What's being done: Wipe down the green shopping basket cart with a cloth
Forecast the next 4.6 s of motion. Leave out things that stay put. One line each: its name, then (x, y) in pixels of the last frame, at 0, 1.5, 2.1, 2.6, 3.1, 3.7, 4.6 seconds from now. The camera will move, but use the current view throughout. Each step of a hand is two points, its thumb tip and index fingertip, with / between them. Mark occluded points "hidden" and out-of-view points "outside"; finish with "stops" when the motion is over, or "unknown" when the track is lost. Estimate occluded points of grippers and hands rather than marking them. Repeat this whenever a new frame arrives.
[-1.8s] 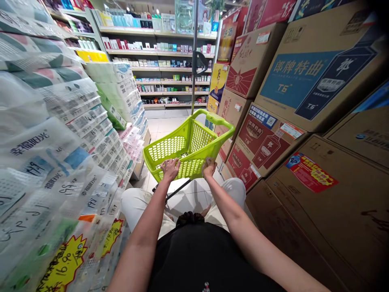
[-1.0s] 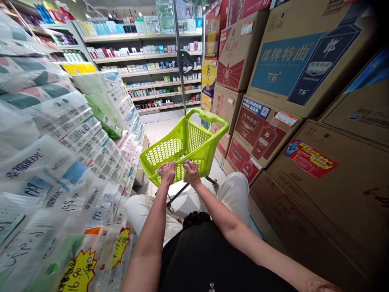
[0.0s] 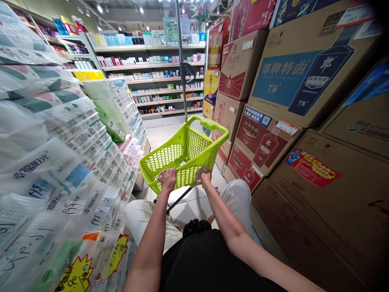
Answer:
small pinkish cloth: (201, 174) hidden hidden (204, 166) (199, 168) (198, 165) (195, 162)
left hand: (174, 170)/(177, 170) (175, 170)/(178, 170) (181, 169)/(184, 169) (183, 171)/(185, 168) (172, 174)/(172, 178) (178, 173)/(178, 177) (174, 175)/(175, 183)

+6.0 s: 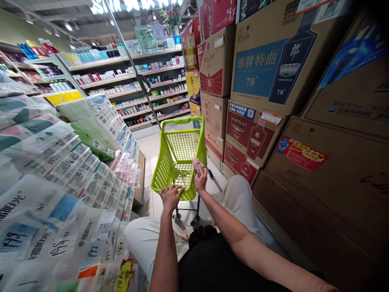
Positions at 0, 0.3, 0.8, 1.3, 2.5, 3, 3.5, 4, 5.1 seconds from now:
green shopping basket cart: (181, 161) (179, 160) (177, 159) (176, 159) (171, 162) (170, 161) (172, 162) (172, 160) (165, 162)
small pinkish cloth: (198, 165) (198, 168) (197, 166) (201, 168) (195, 169) (198, 180) (198, 181) (199, 188) (202, 174)
left hand: (183, 188)/(183, 188) (184, 187)/(184, 188) (184, 187)/(186, 189) (190, 185)/(188, 187) (176, 190)/(176, 194) (177, 189)/(177, 194) (179, 188)/(178, 194) (184, 185)/(182, 191) (185, 183)/(186, 188)
right hand: (197, 175)/(197, 166) (197, 174)/(197, 165) (197, 173)/(197, 165) (202, 174)/(199, 167) (197, 174)/(193, 169) (199, 180)/(195, 177) (200, 182)/(196, 180) (204, 185)/(202, 179) (203, 177)/(202, 170)

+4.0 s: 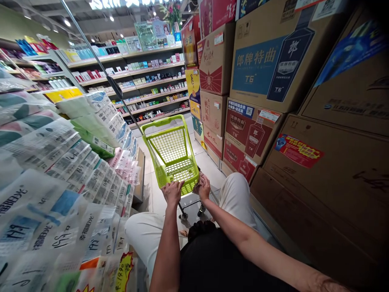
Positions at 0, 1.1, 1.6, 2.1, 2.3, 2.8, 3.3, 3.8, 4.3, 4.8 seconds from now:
green shopping basket cart: (171, 158) (165, 160) (162, 162) (160, 163) (164, 162) stops
small pinkish cloth: (198, 186) (202, 172) (198, 177) (193, 176) (198, 169) (199, 183) (204, 176) (206, 177) (204, 175) (208, 168)
left hand: (183, 182)/(181, 189) (184, 181)/(185, 186) (185, 180)/(186, 187) (177, 182)/(183, 184) (177, 182)/(183, 180) (182, 185)/(183, 190) (187, 184)/(189, 188) (190, 185)/(191, 189) (184, 188)/(184, 189) (191, 186)/(191, 187)
right hand: (203, 183)/(201, 177) (202, 175)/(202, 168) (199, 174)/(199, 167) (196, 180)/(189, 177) (195, 178)/(188, 175) (202, 180)/(201, 173) (205, 176)/(206, 168) (207, 176)/(206, 170) (206, 175)/(205, 168) (207, 173)/(207, 165)

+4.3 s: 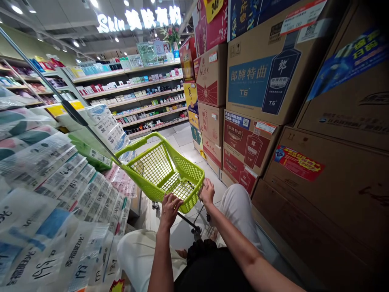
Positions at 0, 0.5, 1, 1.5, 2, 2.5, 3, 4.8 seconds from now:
green shopping basket cart: (163, 174) (162, 175) (159, 176) (155, 179) (150, 183) stops
small pinkish cloth: (204, 187) (207, 179) (204, 178) (205, 182) (204, 184) (204, 188) (201, 165) hidden
left hand: (182, 202)/(182, 203) (189, 200)/(189, 201) (191, 198)/(192, 199) (193, 197)/(194, 198) (183, 197)/(184, 197) (187, 193)/(187, 194) (188, 195)/(188, 195) (192, 184)/(190, 187)
right hand: (205, 187)/(205, 179) (206, 185)/(206, 176) (205, 187)/(205, 177) (205, 189)/(204, 181) (203, 193)/(202, 184) (204, 193)/(201, 184) (203, 172)/(197, 167) unknown

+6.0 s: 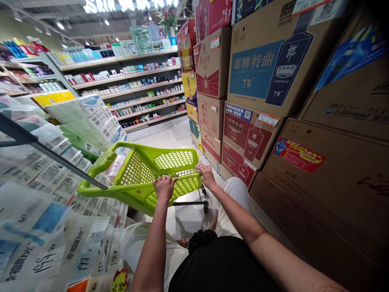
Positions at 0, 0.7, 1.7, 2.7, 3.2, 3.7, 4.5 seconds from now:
green shopping basket cart: (147, 178) (152, 179) (155, 180) (157, 181) stops
small pinkish cloth: (199, 168) (204, 168) hidden (209, 177) (206, 186) (203, 179) (200, 172)
left hand: (174, 178)/(172, 181) (182, 176)/(181, 179) (184, 176)/(183, 178) (187, 175)/(186, 177) (187, 176)/(185, 178) (187, 176)/(185, 177) (173, 178)/(174, 182)

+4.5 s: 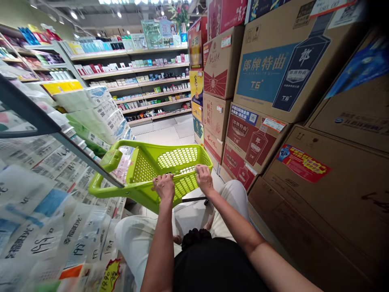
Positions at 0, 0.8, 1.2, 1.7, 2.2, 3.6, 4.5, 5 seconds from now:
small pinkish cloth: (200, 170) (200, 169) (203, 166) (194, 170) (200, 165) (146, 186) (176, 181) (173, 181)
left hand: (172, 174)/(173, 178) (176, 175)/(176, 178) (178, 175)/(177, 176) (174, 179)/(175, 175) (167, 183)/(170, 173) (130, 190)/(132, 182) (151, 183)/(158, 172) (150, 185)/(156, 173)
right hand: (201, 172)/(197, 165) (202, 172)/(196, 166) (201, 171)/(196, 164) (199, 172)/(193, 165) (197, 171)/(193, 165) (151, 187)/(140, 184) (177, 180)/(176, 171) (173, 178)/(176, 172)

